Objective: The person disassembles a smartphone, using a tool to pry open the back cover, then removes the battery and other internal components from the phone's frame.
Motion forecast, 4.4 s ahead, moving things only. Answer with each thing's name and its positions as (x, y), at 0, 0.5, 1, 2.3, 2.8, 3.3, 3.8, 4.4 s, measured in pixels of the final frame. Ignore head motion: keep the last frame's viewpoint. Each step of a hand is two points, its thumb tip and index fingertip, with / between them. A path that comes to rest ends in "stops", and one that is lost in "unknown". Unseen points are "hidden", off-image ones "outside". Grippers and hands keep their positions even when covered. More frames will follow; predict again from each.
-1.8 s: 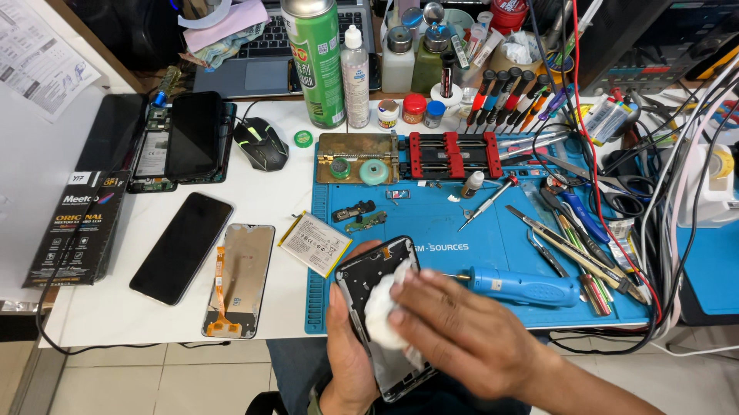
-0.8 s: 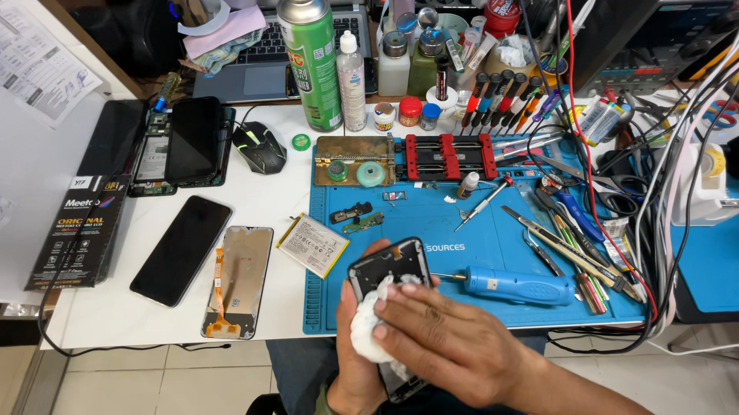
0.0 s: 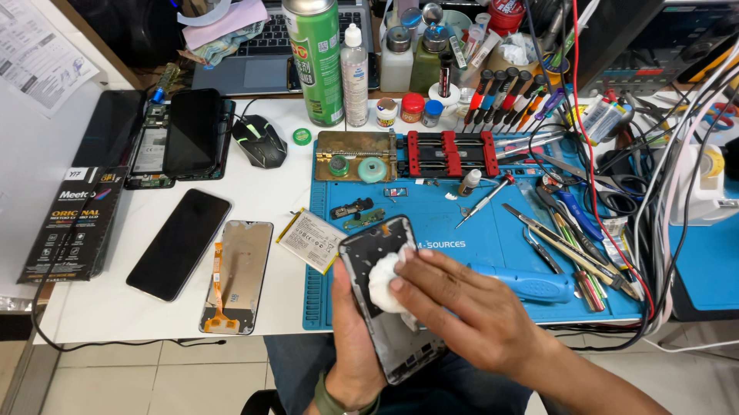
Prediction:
black and silver phone frame: (390, 302) (376, 291) (332, 262) (369, 295) (370, 294) (360, 292) (319, 271) (323, 265)
crumpled white tissue: (390, 284) (377, 262) (391, 310) (355, 247) (335, 291) (375, 290) (376, 316) (480, 274)
left hand: (336, 274)/(409, 248) (321, 263)/(387, 231) (272, 238)/(343, 211) (312, 299)/(356, 244) (310, 291)/(351, 237) (292, 298)/(372, 249) (254, 273)/(322, 218) (249, 258)/(314, 210)
right hand: (418, 321)/(398, 290) (408, 296)/(392, 270) (432, 318)/(406, 301) (398, 279)/(378, 252) (372, 325)/(350, 298) (405, 299)/(386, 274) (399, 331)/(385, 312) (513, 276)/(500, 247)

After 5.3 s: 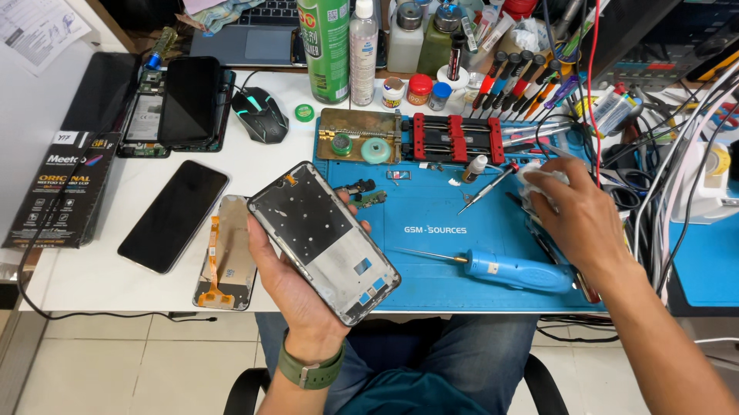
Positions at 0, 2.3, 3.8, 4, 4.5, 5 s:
black and silver phone frame: (323, 243) (299, 299) (309, 317) (313, 312) (321, 324) (303, 318)
blue electric glue remover tool: (516, 272) (416, 366) (409, 374) (409, 371) (416, 361) (417, 371)
left hand: (252, 227)/(319, 191) (242, 331)/(222, 271) (264, 364)/(223, 319) (311, 393)/(229, 317) (244, 353)/(288, 305) (294, 403)/(221, 312)
right hand: (537, 201)/(529, 181) (408, 388)/(397, 340) (393, 403)/(395, 341) (393, 404)/(394, 339) (403, 385)/(397, 329) (394, 402)/(399, 336)

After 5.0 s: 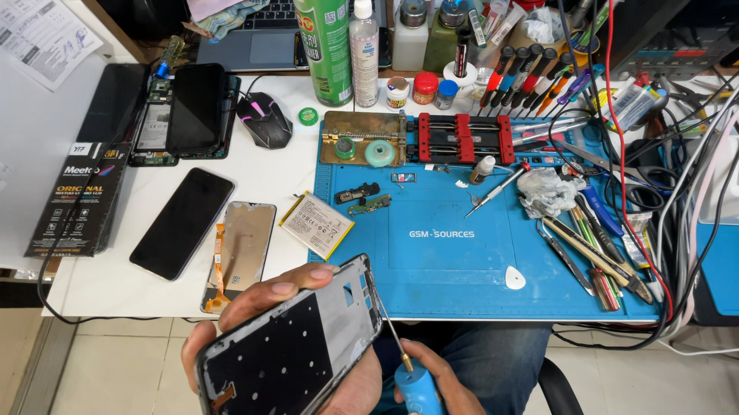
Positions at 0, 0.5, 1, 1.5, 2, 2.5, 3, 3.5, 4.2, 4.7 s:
black and silver phone frame: (293, 342) (281, 341) (263, 341) (253, 326) (278, 345) (282, 349) (270, 335) (276, 318) (282, 274) (319, 277)
blue electric glue remover tool: (418, 390) (413, 396) (418, 397) (422, 393) (424, 390) (420, 403) (433, 374) (446, 367) (460, 364) (472, 362)
left hand: outside/(213, 335) (229, 387)/(204, 344) outside/(175, 322) outside/(215, 276) outside/(187, 346) (180, 371)/(271, 325) outside/(214, 289) (198, 402)/(223, 274) (178, 293)/(274, 214) (227, 267)/(329, 223)
right hand: (401, 413)/(408, 344) outside/(407, 357) (403, 411)/(404, 353) (408, 411)/(410, 352) (410, 408)/(412, 347) outside/(407, 366) (422, 391)/(415, 327) (434, 382)/(425, 320) (445, 382)/(434, 317) (462, 382)/(449, 312)

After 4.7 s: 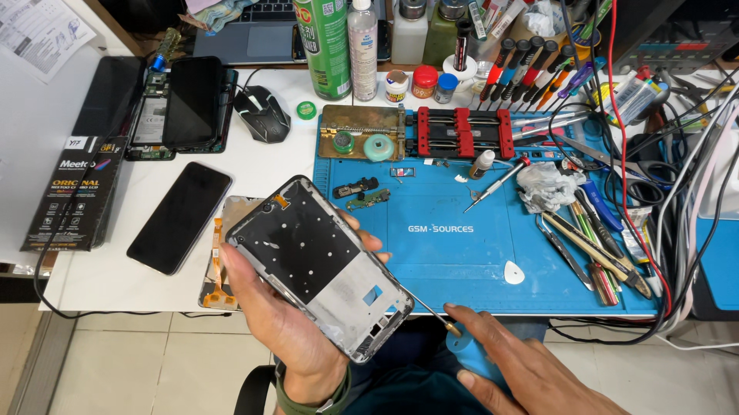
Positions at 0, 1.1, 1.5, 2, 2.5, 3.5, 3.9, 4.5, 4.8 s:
black and silver phone frame: (319, 269) (348, 284) (337, 286) (351, 297) (342, 298) (346, 308) (351, 310) (360, 318) (350, 315)
blue electric glue remover tool: (472, 355) (480, 344) (466, 351) (454, 341) (453, 347) (455, 336) (455, 338) (465, 336) (455, 337)
left hand: (226, 258)/(329, 215) (272, 252)/(363, 219) (252, 275)/(344, 221) (273, 290)/(358, 239) (261, 301)/(332, 235) (282, 323)/(318, 260) (285, 322)/(323, 256) (295, 334)/(337, 264) (287, 334)/(331, 260)
right hand: (462, 375)/(449, 306) (475, 365)/(454, 297) (455, 370)/(445, 301) (442, 357)/(437, 287) (438, 365)/(439, 294) (447, 358)/(438, 289) (445, 359)/(438, 292) (459, 361)/(441, 297) (451, 357)/(434, 298)

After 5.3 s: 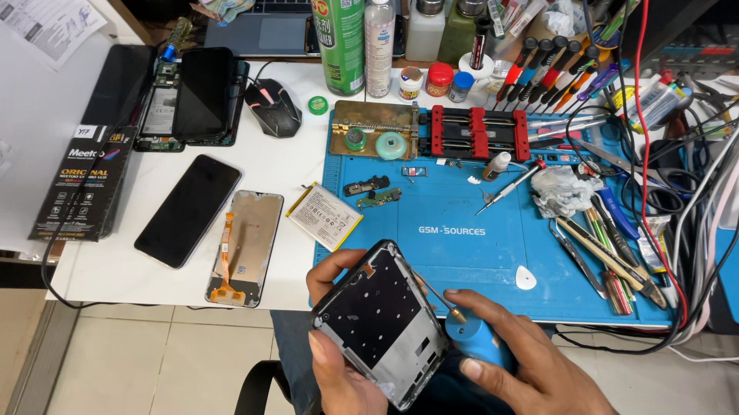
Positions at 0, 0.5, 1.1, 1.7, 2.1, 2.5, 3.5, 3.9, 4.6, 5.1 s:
black and silver phone frame: (380, 324) (389, 334) (406, 341) (412, 340) (409, 341) (410, 339) (413, 336) (413, 337) (402, 348) (410, 375)
blue electric glue remover tool: (477, 341) (511, 340) (522, 355) (492, 368) (491, 366) (490, 365) (487, 364) (490, 359) (515, 364) (577, 387)
left hand: (324, 337)/(365, 267) (332, 317)/(391, 270) (350, 312)/(411, 270) (362, 320)/(411, 272) (357, 324)/(406, 275) (358, 320)/(409, 273) (365, 327)/(404, 275) (367, 336)/(403, 276) (358, 315)/(407, 279) (373, 306)/(432, 309)
right hand: (470, 361)/(454, 296) (506, 365)/(483, 299) (511, 376)/(488, 306) (486, 380)/(470, 312) (482, 382)/(469, 313) (480, 381)/(469, 315) (478, 383)/(469, 314) (481, 376)/(475, 308) (504, 386)/(489, 312) (559, 408)/(526, 329)

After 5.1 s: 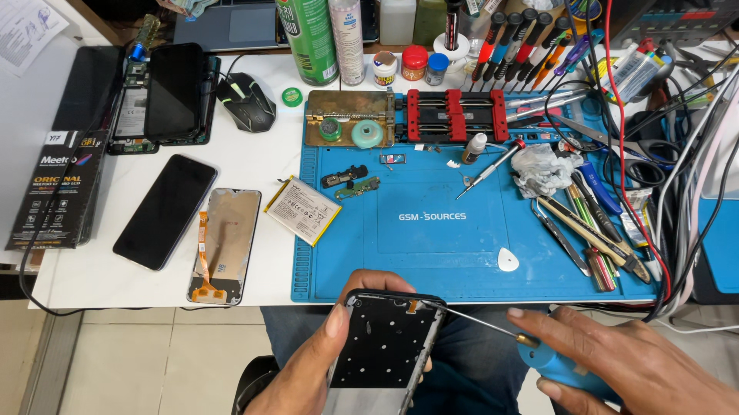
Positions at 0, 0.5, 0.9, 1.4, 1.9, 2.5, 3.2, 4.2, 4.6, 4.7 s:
black and silver phone frame: (383, 367) (386, 367) (385, 366) (393, 366) (399, 357) (412, 364) (411, 372) (405, 347) (343, 262) (322, 261)
blue electric glue remover tool: (563, 369) (567, 372) (565, 370) (561, 367) (571, 351) (611, 339) (626, 346) (508, 257) (470, 262) (469, 276)
left hand: (341, 299)/(408, 299) (349, 300)/(413, 305) (349, 301)/(411, 302) (365, 293)/(423, 304) (380, 287)/(436, 302) (402, 291)/(449, 314) (404, 300)/(448, 325) (316, 269)/(434, 281) (272, 288)/(323, 207) (257, 278)/(304, 206)
right hand: (546, 390)/(513, 314) (551, 393)/(515, 316) (546, 393)/(511, 315) (548, 392)/(508, 312) (556, 377)/(507, 298) (585, 373)/(521, 293) (599, 379)/(529, 299) (471, 305)/(456, 249) (431, 257)/(437, 216) (441, 266)/(440, 213)

